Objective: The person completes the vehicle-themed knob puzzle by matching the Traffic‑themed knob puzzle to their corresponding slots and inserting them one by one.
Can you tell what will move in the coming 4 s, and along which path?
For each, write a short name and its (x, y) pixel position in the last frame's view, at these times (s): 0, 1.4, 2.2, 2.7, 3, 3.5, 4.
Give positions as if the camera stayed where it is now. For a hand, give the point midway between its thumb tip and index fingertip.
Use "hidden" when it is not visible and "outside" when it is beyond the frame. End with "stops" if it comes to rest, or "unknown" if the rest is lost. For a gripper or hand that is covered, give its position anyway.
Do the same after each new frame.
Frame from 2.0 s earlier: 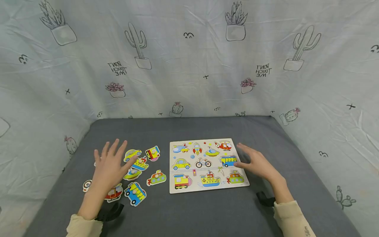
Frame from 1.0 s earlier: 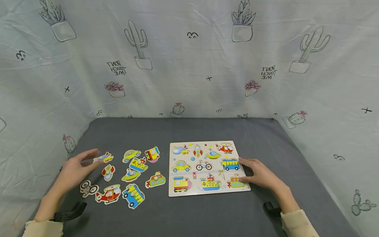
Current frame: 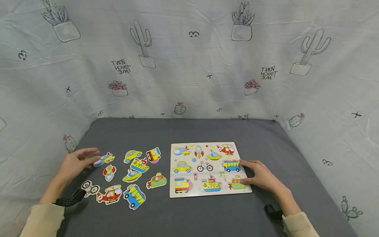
blue and yellow airplane puzzle piece: (104, 159) (105, 160) (106, 159) (107, 160) (107, 160) (107, 154) (137, 145)
left hand: (93, 155) (98, 156) (98, 157) (100, 158) (100, 158) (100, 152) (132, 144)

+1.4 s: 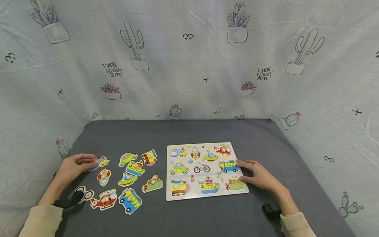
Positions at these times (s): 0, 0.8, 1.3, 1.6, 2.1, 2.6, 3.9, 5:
blue and yellow airplane puzzle piece: (99, 163) (100, 163) (101, 164) (101, 164) (101, 157) (133, 148) (178, 154) (179, 153)
left hand: (92, 160) (92, 161) (94, 162) (94, 162) (94, 156) (127, 147) (175, 151) (176, 151)

